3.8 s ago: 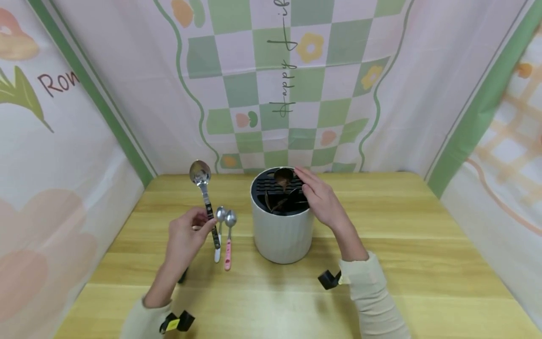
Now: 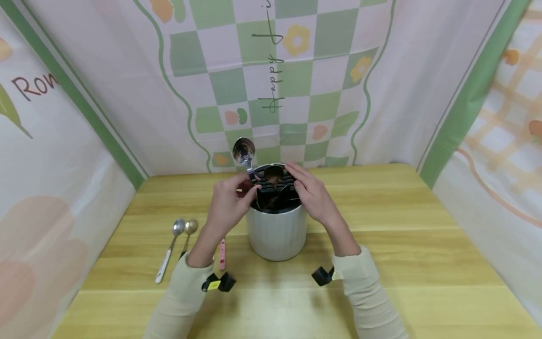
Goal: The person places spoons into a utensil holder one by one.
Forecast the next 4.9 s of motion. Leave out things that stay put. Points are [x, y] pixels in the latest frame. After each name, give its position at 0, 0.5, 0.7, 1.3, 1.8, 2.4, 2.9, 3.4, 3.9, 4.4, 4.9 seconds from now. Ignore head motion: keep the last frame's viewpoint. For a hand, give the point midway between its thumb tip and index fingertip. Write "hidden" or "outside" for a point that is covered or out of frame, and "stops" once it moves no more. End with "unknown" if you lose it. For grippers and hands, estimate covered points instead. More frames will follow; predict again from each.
large steel spoon with black handle: [252, 175] [258, 183] [262, 187] hidden hidden hidden hidden hidden hidden hidden hidden
left hand: [268, 187] [270, 188] [271, 190] [277, 188] [265, 188] [249, 197] [228, 212] [211, 223] [193, 234] [182, 246] [184, 250]

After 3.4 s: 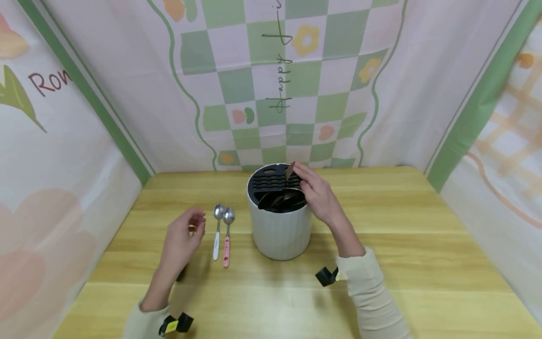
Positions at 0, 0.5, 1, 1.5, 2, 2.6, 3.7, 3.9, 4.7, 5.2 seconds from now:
steel spoon with patterned white handle: [176, 246] [176, 246] [176, 246] [177, 245] [176, 245] [177, 244] [199, 231] [205, 227] [224, 215] [232, 205]
left hand: [216, 220] [198, 231] [187, 243] [188, 247] [187, 249] [188, 247] [210, 234] [216, 230] [233, 220] [241, 211]

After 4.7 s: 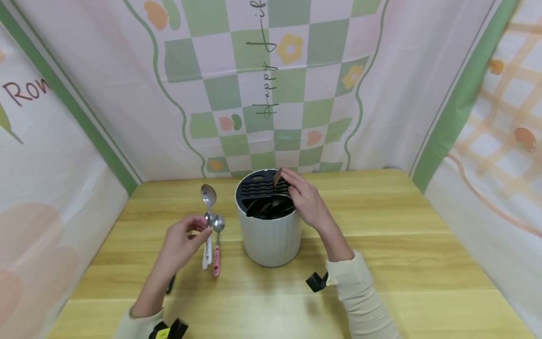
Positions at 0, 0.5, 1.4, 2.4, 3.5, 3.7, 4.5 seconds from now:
steel spoon with patterned white handle: [209, 225] [218, 215] [228, 198] [231, 179] [250, 196] stops
left hand: [222, 229] [230, 219] [242, 203] [244, 184] [262, 193] stops

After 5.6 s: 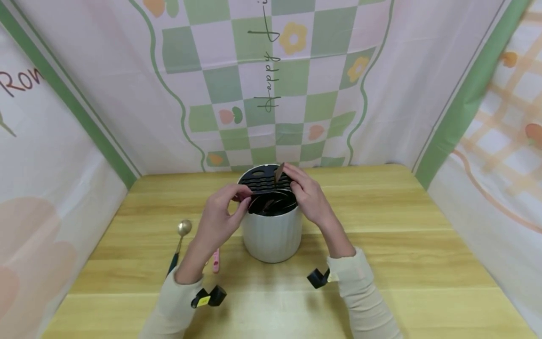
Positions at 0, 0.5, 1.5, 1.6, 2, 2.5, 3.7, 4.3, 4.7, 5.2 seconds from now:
steel spoon with pink handle: [218, 250] [218, 250] [218, 250] [218, 250] [218, 250] [216, 242] [222, 236] [226, 227] [223, 219] [221, 212]
left hand: [262, 197] [246, 202] [229, 230] [229, 232] [232, 241] [234, 249] [239, 245] [241, 234] [241, 224] [241, 217]

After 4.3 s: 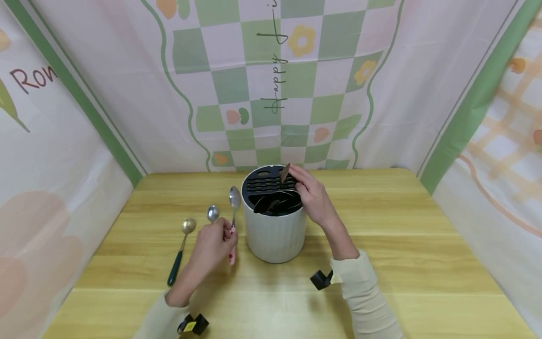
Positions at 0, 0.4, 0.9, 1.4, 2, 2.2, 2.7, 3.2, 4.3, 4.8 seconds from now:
steel spoon with pink handle: [234, 226] [232, 218] [233, 210] [236, 199] [231, 181] [233, 175] [242, 167] [255, 179] [262, 197] hidden
left hand: [245, 233] [245, 224] [246, 217] [248, 208] [247, 191] [249, 186] [257, 176] [270, 188] [270, 200] [251, 204]

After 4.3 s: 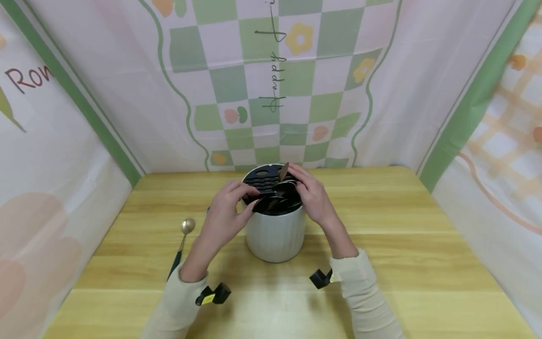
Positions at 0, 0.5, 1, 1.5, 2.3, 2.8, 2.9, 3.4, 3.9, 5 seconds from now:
gold spoon with dark green handle: [180, 251] [180, 251] [180, 251] [180, 251] [180, 251] [178, 254] [179, 254] [181, 257] [183, 253] [195, 238]
left hand: [269, 199] [251, 203] [232, 215] [213, 224] [195, 239] [193, 250] [193, 253] [196, 259] [199, 254] [213, 235]

